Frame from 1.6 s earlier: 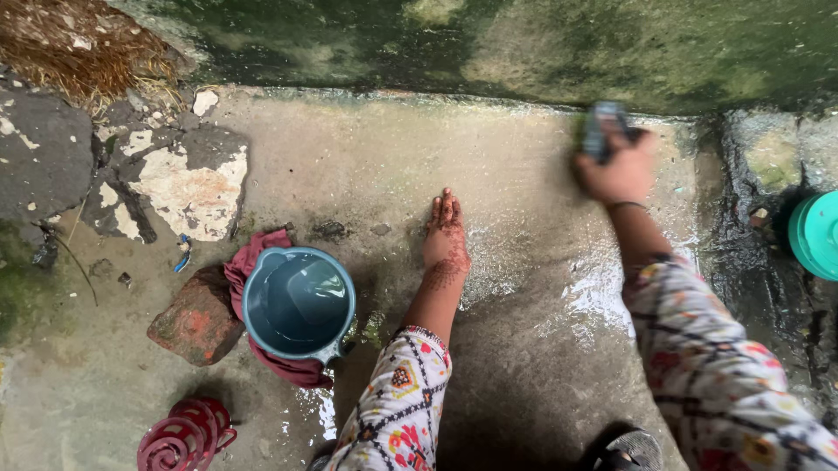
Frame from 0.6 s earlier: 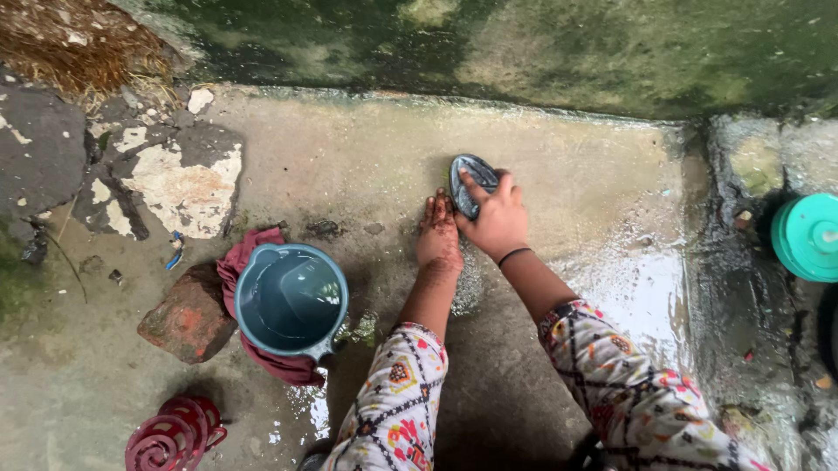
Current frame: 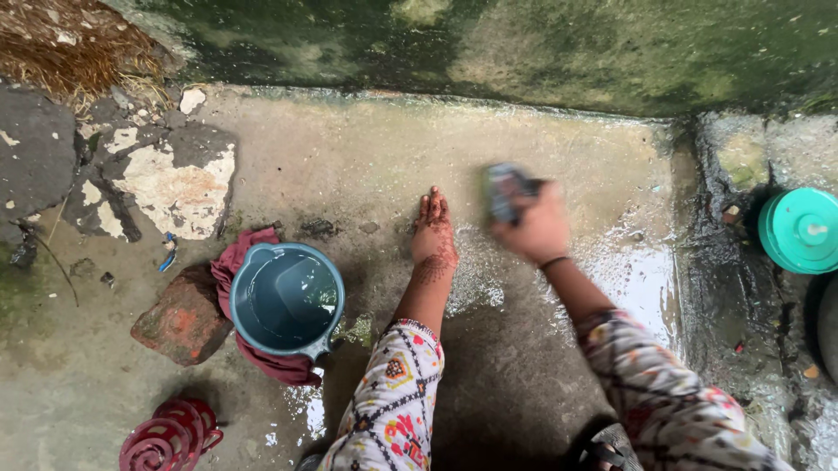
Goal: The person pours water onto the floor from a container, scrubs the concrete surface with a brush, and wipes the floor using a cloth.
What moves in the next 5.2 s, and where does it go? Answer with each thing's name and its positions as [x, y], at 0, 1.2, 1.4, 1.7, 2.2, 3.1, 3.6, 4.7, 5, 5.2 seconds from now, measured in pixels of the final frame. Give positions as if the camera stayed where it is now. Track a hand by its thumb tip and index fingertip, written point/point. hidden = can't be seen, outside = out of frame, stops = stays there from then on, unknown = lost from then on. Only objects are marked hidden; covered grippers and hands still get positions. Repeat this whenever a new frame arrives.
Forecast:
grey oval scrub brush with green bristles: [511, 194] [484, 129] [594, 135] [544, 142] [617, 138] [593, 169] [666, 199] [663, 244] [527, 277] [659, 271]
left hand: [435, 235]/[439, 195] [446, 241]/[440, 193] [444, 243]/[440, 195] [439, 238]/[438, 195] [445, 248]/[440, 194] [445, 241]/[442, 197] [450, 249]/[444, 192] [460, 257]/[444, 194] stops
right hand: [502, 221]/[525, 184] [474, 165]/[472, 127] [577, 166]/[587, 129] [532, 169]/[541, 140] [596, 166]/[610, 132] [574, 181]/[639, 170] [629, 194]/[669, 191] [625, 250]/[655, 228] [515, 304]/[524, 276] [632, 284]/[662, 264]

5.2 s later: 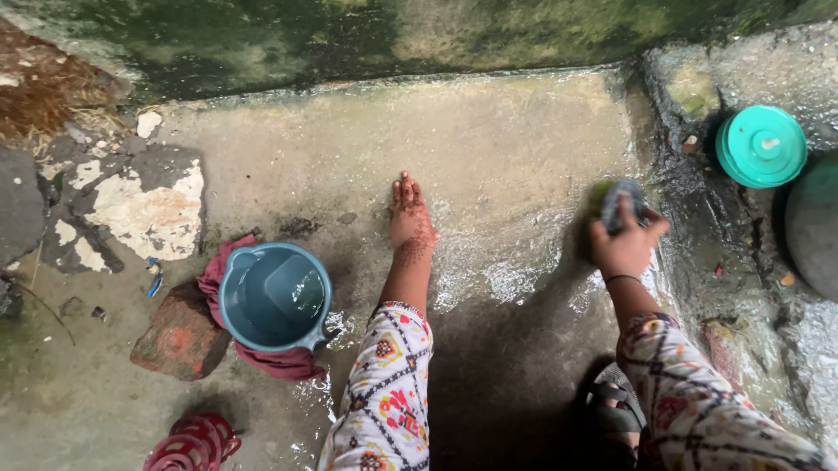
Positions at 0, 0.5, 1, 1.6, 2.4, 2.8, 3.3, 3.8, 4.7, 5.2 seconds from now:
grey oval scrub brush with green bristles: [623, 211] [594, 243] [441, 299] [443, 228] [511, 222] [655, 227] [640, 102] [648, 142] [648, 143] [638, 127]
left hand: [434, 232]/[411, 180] [433, 238]/[413, 196] [397, 247]/[382, 215] [383, 265]/[364, 235] [439, 251]/[421, 221] [501, 214]/[487, 169] [504, 215]/[487, 160] stops
right hand: [601, 228]/[625, 204] [573, 263]/[589, 239] [449, 331]/[446, 293] [444, 256]/[469, 221] [499, 251]/[505, 208] [625, 229]/[653, 211] [612, 127]/[633, 97] [619, 157]/[639, 130] [620, 158]/[639, 129] [609, 145]/[628, 113]

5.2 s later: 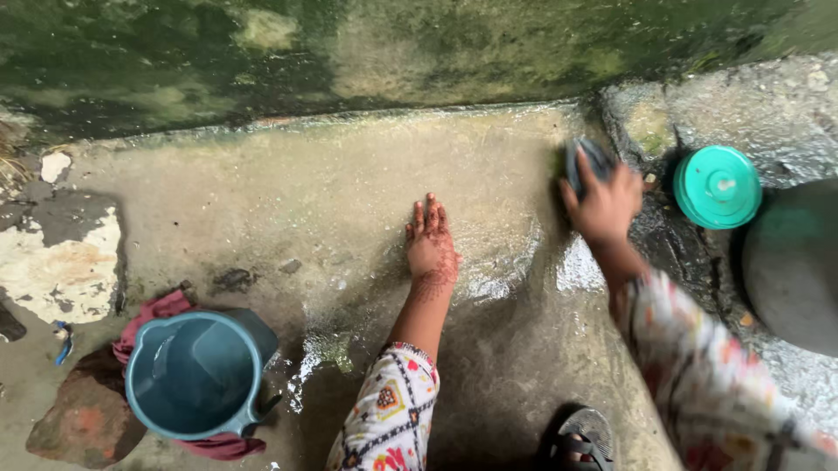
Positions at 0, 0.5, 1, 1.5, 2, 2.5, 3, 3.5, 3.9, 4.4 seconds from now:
grey oval scrub brush with green bristles: [591, 170] [589, 152] [473, 195] [531, 129] [593, 131] [633, 113] [629, 137] [641, 149] [640, 227] [652, 193]
right hand: [563, 188]/[580, 155] [564, 168]/[580, 136] [470, 213]/[479, 187] [510, 141]/[530, 112] [577, 156]/[583, 122] [602, 137]/[620, 102] [596, 162]/[621, 120] [605, 166]/[638, 130] [600, 240]/[624, 201] [617, 216]/[647, 176]

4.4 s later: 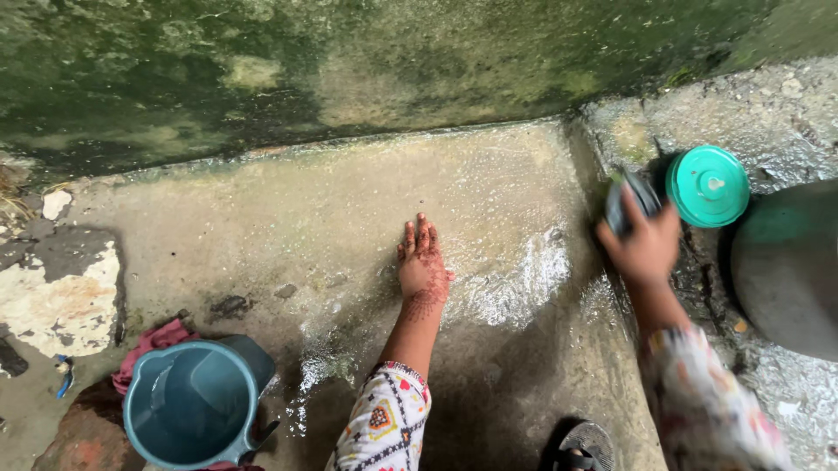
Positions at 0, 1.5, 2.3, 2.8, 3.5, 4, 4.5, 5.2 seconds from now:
grey oval scrub brush with green bristles: [632, 205] [611, 271] [515, 295] [553, 312] [436, 285] [350, 316] [427, 297] [311, 315]
left hand: [450, 274]/[429, 223] [414, 301]/[407, 269] [354, 342]/[328, 318] [352, 344]/[330, 322] [317, 345]/[287, 328] [333, 367]/[268, 319] [332, 371]/[268, 320] [328, 373]/[277, 321]
right hand: [600, 229]/[626, 190] [579, 277]/[611, 252] [506, 310]/[527, 296] [532, 323]/[560, 289] [426, 303]/[446, 270] [360, 348]/[371, 298] [415, 316]/[415, 282] [309, 349]/[293, 307]

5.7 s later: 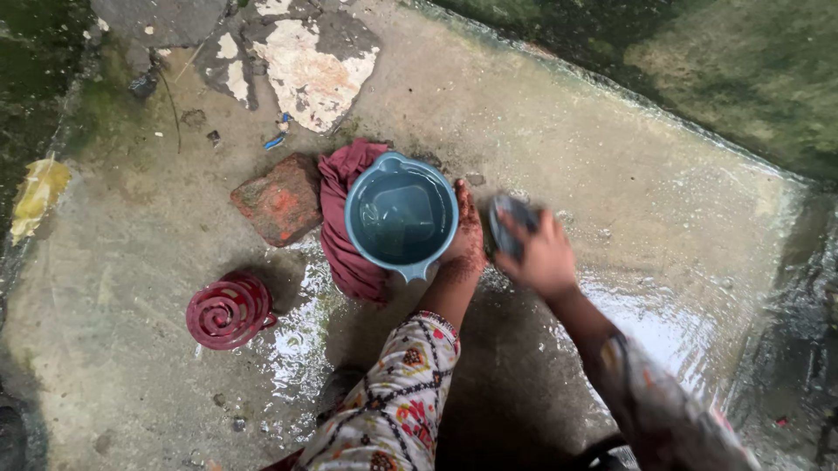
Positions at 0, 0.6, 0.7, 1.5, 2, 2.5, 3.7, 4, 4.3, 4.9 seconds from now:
grey oval scrub brush with green bristles: [515, 228] [486, 169] [478, 134] [505, 229] [498, 198] [541, 110] [688, 154] [536, 79] [532, 75] [542, 76]
left hand: [464, 238]/[465, 198] [434, 223]/[440, 202] [435, 221]/[441, 200] [437, 220]/[445, 201] [439, 217]/[448, 199] [460, 208]/[443, 188] [474, 181]/[464, 153] stops
right hand: [500, 261]/[504, 214] [475, 202]/[471, 155] [467, 176]/[466, 129] [491, 252]/[486, 203] [486, 232]/[482, 183] [517, 143]/[532, 101] [643, 172]/[663, 142] [523, 112]/[524, 76] [522, 112]/[519, 75] [531, 112]/[531, 78]

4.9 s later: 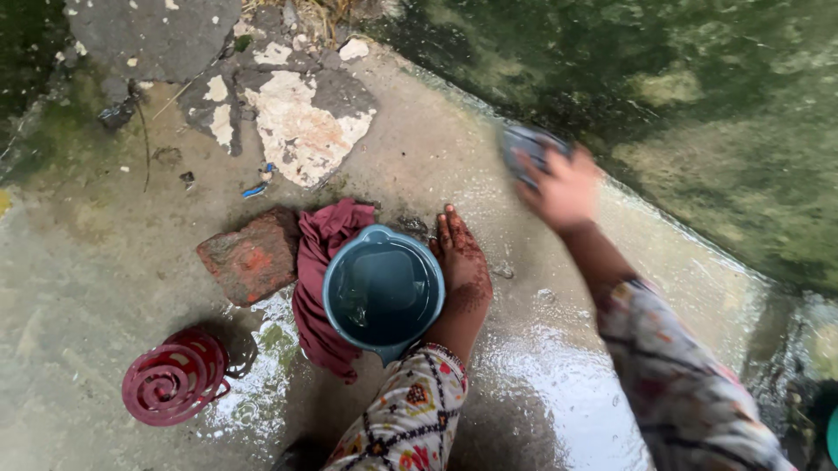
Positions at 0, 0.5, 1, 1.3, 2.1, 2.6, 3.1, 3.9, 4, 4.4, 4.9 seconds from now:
grey oval scrub brush with green bristles: [534, 156] [596, 191] [642, 223] [541, 156] [489, 122] [619, 218] [585, 186] [572, 174] [636, 219] [532, 150] [670, 238]
right hand: [520, 188]/[523, 156] [575, 217]/[573, 185] [619, 247]/[633, 222] [538, 191]/[539, 157] [491, 165]/[491, 125] [602, 242]/[612, 209] [573, 220]/[581, 183] [565, 211]/[569, 175] [619, 245]/[629, 212] [526, 187]/[530, 148] [641, 262]/[654, 229]

